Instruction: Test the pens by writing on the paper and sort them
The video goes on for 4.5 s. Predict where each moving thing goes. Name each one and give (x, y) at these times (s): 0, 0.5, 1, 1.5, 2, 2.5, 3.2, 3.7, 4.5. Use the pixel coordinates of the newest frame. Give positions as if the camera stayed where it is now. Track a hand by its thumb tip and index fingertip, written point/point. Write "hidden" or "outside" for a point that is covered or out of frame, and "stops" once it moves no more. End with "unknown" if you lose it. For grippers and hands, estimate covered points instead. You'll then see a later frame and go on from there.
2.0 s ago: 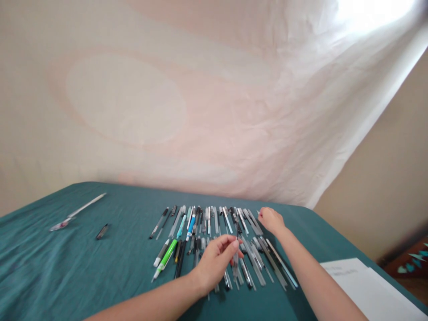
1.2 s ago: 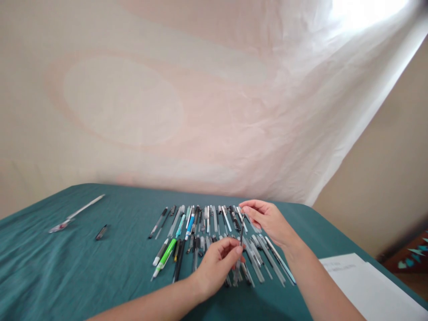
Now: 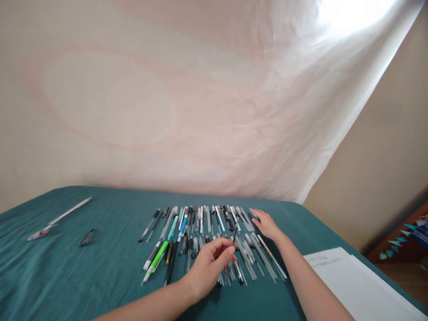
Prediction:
short translucent pen barrel: (254, 215) (256, 215) (244, 206) (237, 213) (230, 222) (231, 224) stops
left hand: (233, 250)/(237, 251) (233, 249)/(236, 252) (234, 251)/(237, 253) (230, 244)/(234, 246) (228, 242)/(231, 243) (228, 241)/(232, 241) (228, 241)/(231, 242) (228, 241)/(231, 242) (230, 244)/(232, 244)
right hand: (255, 219)/(251, 212) (258, 217)/(256, 213) (246, 207)/(241, 201) (239, 216)/(234, 212) (232, 224)/(231, 222) (230, 224)/(227, 219) (235, 214)/(233, 220) (236, 213)/(232, 218) (235, 215)/(233, 222)

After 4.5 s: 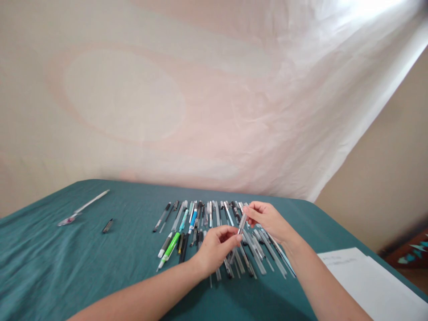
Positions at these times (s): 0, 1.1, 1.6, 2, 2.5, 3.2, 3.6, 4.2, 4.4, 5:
clear pen with black refill: (239, 231) (236, 230) (236, 228) (236, 228) (263, 243) (308, 247) (288, 229) (325, 244) (326, 246) (320, 244)
white sheet of paper with scribbles: (362, 284) (362, 284) (362, 284) (362, 284) (362, 284) (380, 301) (352, 279) (351, 282) stops
left hand: (241, 237)/(243, 237) (241, 235)/(238, 234) (240, 234)/(238, 234) (241, 230)/(236, 233) (255, 251)/(259, 259) (264, 296)/(273, 300) (261, 295)/(270, 299) (259, 283)/(270, 288) (253, 275)/(263, 270) (255, 276)/(263, 270)
right hand: (246, 208)/(244, 216) (247, 208)/(236, 207) (243, 210)/(236, 214) (241, 209)/(236, 205) (259, 230)/(254, 225) (297, 239)/(293, 239) (283, 220)/(279, 216) (303, 238)/(300, 239) (303, 240)/(303, 245) (300, 241)/(303, 247)

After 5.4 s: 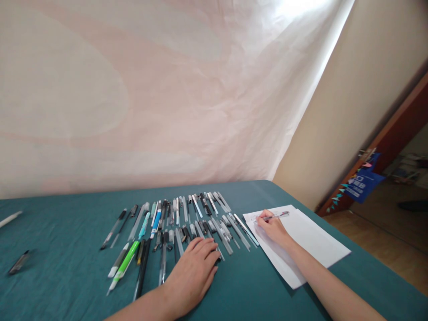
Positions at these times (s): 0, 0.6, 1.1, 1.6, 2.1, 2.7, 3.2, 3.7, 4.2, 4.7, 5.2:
clear pen with black refill: (274, 217) (273, 217) (273, 217) (268, 229) (207, 244) (209, 250) (203, 250) (195, 240) (204, 237) (252, 194) (249, 194)
left hand: (216, 267)/(225, 257) (216, 266)/(225, 257) (216, 266)/(224, 257) (218, 273)/(227, 259) (224, 298)/(232, 262) (219, 285)/(226, 273) (218, 285)/(221, 285) (216, 276)/(219, 268) (218, 272)/(224, 251) (217, 271)/(223, 254) (216, 270)/(223, 255)
right hand: (260, 218)/(261, 223) (260, 218)/(261, 223) (260, 218)/(261, 223) (256, 220)/(251, 218) (205, 228)/(203, 223) (201, 233)/(197, 227) (200, 236)/(196, 230) (206, 225)/(200, 217) (205, 229)/(207, 234) (251, 195)/(250, 198) (250, 196)/(252, 199)

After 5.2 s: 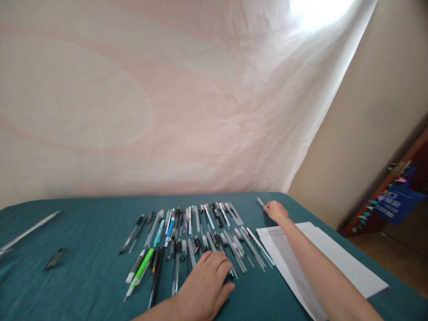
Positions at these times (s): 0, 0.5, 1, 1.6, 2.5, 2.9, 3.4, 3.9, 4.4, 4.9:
long frosted pen barrel: (237, 213) (237, 213) (237, 213) (235, 210) (225, 212) (216, 213) (191, 226) (219, 207) (217, 211) (205, 225)
left hand: (233, 287)/(239, 271) (233, 288)/(239, 270) (232, 288)/(238, 272) (232, 289)/(239, 272) (224, 269)/(229, 263) (216, 242)/(219, 236) (201, 228)/(207, 228) (210, 239)/(217, 240) (212, 243)/(220, 243) (206, 235)/(214, 240)
right hand: (265, 208)/(266, 212) (262, 209)/(264, 210) (240, 209)/(241, 209) (239, 213)/(240, 208) unknown

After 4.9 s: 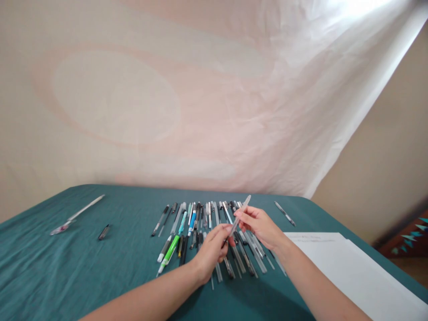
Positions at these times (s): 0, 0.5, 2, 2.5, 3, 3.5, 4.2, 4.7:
long frosted pen barrel: (240, 216) (209, 215) (214, 222) (213, 219) (215, 221) (213, 222) stops
small black pen tip: hidden hidden hidden hidden (254, 215) (249, 216) (234, 234) (233, 233)
left hand: (231, 227)/(238, 233) (212, 214)/(216, 217) (223, 225)/(225, 224) (226, 228)/(227, 225) (228, 232)/(228, 227) stops
right hand: (238, 214)/(235, 218) (219, 250)/(218, 232) (251, 209)/(252, 213) (252, 208)/(248, 208) (258, 214)/(255, 214) (253, 219)/(249, 217) (236, 237)/(234, 234) (237, 237)/(237, 234)

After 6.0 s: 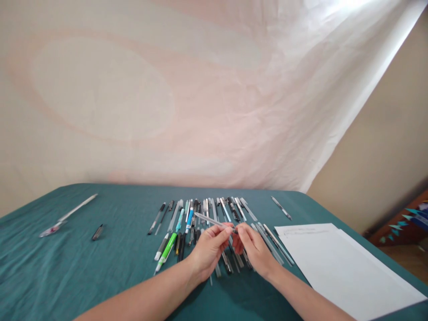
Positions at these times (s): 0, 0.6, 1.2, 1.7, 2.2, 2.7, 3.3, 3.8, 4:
long frosted pen barrel: (213, 221) (212, 220) (211, 221) (211, 220) (211, 220) (211, 223) (212, 224) (212, 223) (222, 226)
small black pen tip: (235, 229) (234, 228) (233, 228) (234, 227) (233, 228) (233, 229) (234, 230) (234, 231) (240, 239)
left hand: (231, 229)/(232, 227) (231, 230)/(232, 225) (230, 228)/(231, 224) (231, 228)/(231, 224) (231, 228)/(231, 224) (232, 230)/(232, 226) (233, 231)/(234, 228) (233, 231)/(234, 228) (237, 234)/(240, 236)
right hand: (239, 231)/(235, 240) (237, 233)/(236, 237) (237, 233)/(235, 240) (239, 231)/(235, 235) (236, 232)/(234, 232) (238, 229)/(236, 235) (237, 230)/(237, 241) (238, 227)/(237, 243) (242, 224)/(236, 229)

